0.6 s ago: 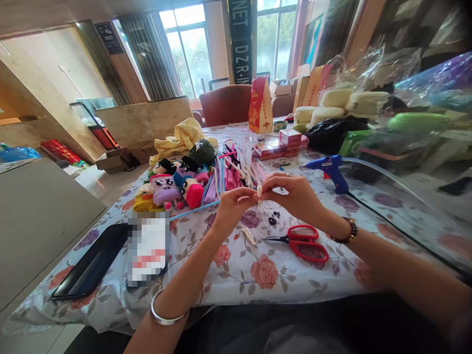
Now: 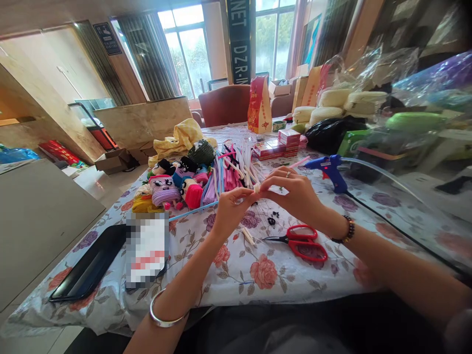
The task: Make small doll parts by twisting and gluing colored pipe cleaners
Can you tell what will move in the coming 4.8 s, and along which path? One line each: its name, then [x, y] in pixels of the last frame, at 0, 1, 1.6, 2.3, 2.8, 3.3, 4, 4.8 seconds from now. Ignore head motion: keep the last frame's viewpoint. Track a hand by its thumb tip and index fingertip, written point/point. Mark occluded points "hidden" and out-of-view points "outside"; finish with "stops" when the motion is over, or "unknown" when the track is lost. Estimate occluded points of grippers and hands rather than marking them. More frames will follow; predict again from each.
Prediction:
right hand: [257, 192]/[261, 194] [258, 195]/[261, 199] [258, 193]/[260, 198] [258, 196]/[257, 198] [258, 195]/[258, 197] [260, 202]/[263, 201] [257, 197]/[259, 201] [260, 191]/[263, 195]

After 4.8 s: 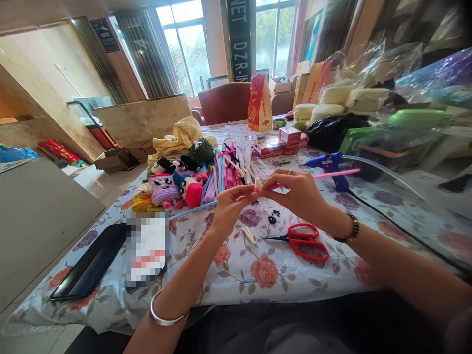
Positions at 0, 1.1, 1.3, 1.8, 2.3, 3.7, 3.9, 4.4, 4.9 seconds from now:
left hand: [260, 194]/[256, 188] [259, 194]/[250, 185] [259, 196]/[251, 186] [259, 199]/[254, 195] [258, 194]/[251, 192] [259, 196]/[254, 197] [260, 199]/[254, 199] [260, 195]/[255, 194] [262, 193]/[262, 197]
right hand: [261, 190]/[263, 194] [258, 194]/[260, 196] [258, 197]/[260, 197] [261, 201]/[262, 199] [261, 194]/[260, 201] [259, 197]/[261, 199] [258, 200]/[261, 203] [257, 197]/[261, 199] [259, 193]/[259, 196]

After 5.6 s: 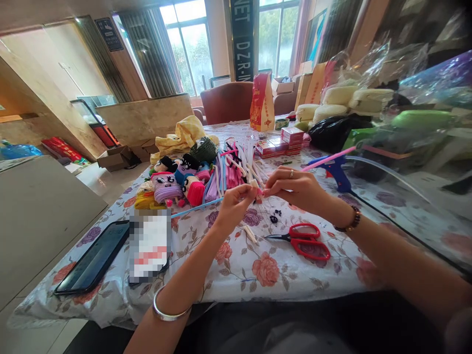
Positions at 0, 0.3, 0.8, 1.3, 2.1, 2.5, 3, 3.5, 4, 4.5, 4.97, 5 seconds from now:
pink pipe cleaner with cream rolled end: [260, 193] [261, 192] [264, 198] [266, 201] [266, 198] [265, 198] [264, 196] [262, 193] [261, 192] [257, 188] stops
left hand: [261, 187]/[259, 200] [264, 190]/[262, 200] [268, 204]/[267, 202] [267, 204]/[269, 204] [262, 199]/[269, 201] [260, 199]/[271, 203] [268, 199]/[268, 199] [263, 194]/[262, 198] [257, 190]/[257, 195] [256, 188]/[252, 192] [254, 193]/[255, 198] [254, 193]/[256, 198]
right hand: [267, 192]/[269, 199] [270, 191]/[271, 199] [268, 199]/[265, 203] [267, 197]/[266, 203] [266, 193]/[266, 200] [265, 194]/[266, 201] [266, 191]/[265, 197] [265, 189]/[264, 194] [266, 194]/[258, 195] [260, 197]/[255, 199] stops

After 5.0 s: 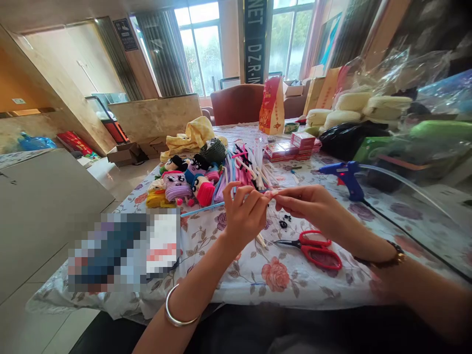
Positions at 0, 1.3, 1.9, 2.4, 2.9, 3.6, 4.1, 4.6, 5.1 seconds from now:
pink pipe cleaner with cream rolled end: [271, 195] [286, 182] [284, 182] [284, 184] [282, 194] [278, 202] [277, 204] [276, 206] [272, 215]
black smartphone with dark case: [108, 252] [108, 252] [112, 248] [115, 245] [207, 209] [262, 205] [262, 206] [262, 206] [259, 212]
left hand: [269, 197]/[270, 201] [146, 203]/[137, 206] [128, 243]/[101, 249] [112, 231]/[109, 243] [188, 203]/[198, 200] [270, 240]/[241, 187] [265, 221]/[237, 187] [257, 209]/[239, 188] [264, 217]/[242, 195]
right hand: [275, 199]/[270, 206] [287, 174]/[286, 187] [286, 176]/[285, 190] [286, 176]/[285, 191] [281, 192]/[284, 202] [277, 198]/[280, 211] [277, 200]/[284, 214] [277, 200]/[281, 213] [273, 208]/[278, 221]

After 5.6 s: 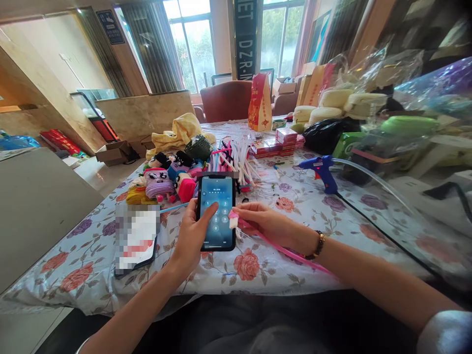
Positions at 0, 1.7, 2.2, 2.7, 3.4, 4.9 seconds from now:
pink pipe cleaner with cream rolled end: [234, 216] [240, 199] [240, 198] [243, 193] [241, 208] [239, 205]
black smartphone with dark case: [217, 211] [167, 197] stops
left hand: [220, 203]/[212, 198] [184, 203]/[173, 191] unknown
right hand: [234, 211]/[238, 223] [238, 193]/[231, 200] [239, 194]/[234, 201] [242, 189]/[239, 199] [244, 209]/[238, 213] [239, 206]/[237, 205]

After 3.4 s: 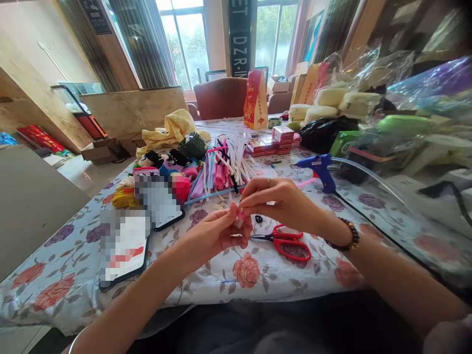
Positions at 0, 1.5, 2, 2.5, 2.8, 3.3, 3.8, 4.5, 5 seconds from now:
pink pipe cleaner with cream rolled end: [240, 211] [239, 208] [238, 207] [237, 209] [239, 206] [241, 197] [241, 198] [239, 200] [238, 203]
left hand: [241, 204]/[245, 226] [242, 207]/[240, 215] [239, 210]/[240, 214] [236, 217]/[238, 219] [236, 212]/[232, 206] [116, 210]/[144, 192] [116, 220]/[146, 200] [147, 188]/[135, 180] [177, 184]/[144, 179]
right hand: [245, 212]/[238, 217] [238, 210]/[237, 209] [240, 209]/[239, 209] [238, 209]/[236, 211] [243, 204]/[240, 207] [246, 193]/[245, 197] [244, 195]/[243, 198] [244, 196]/[241, 201] [242, 198]/[239, 203]

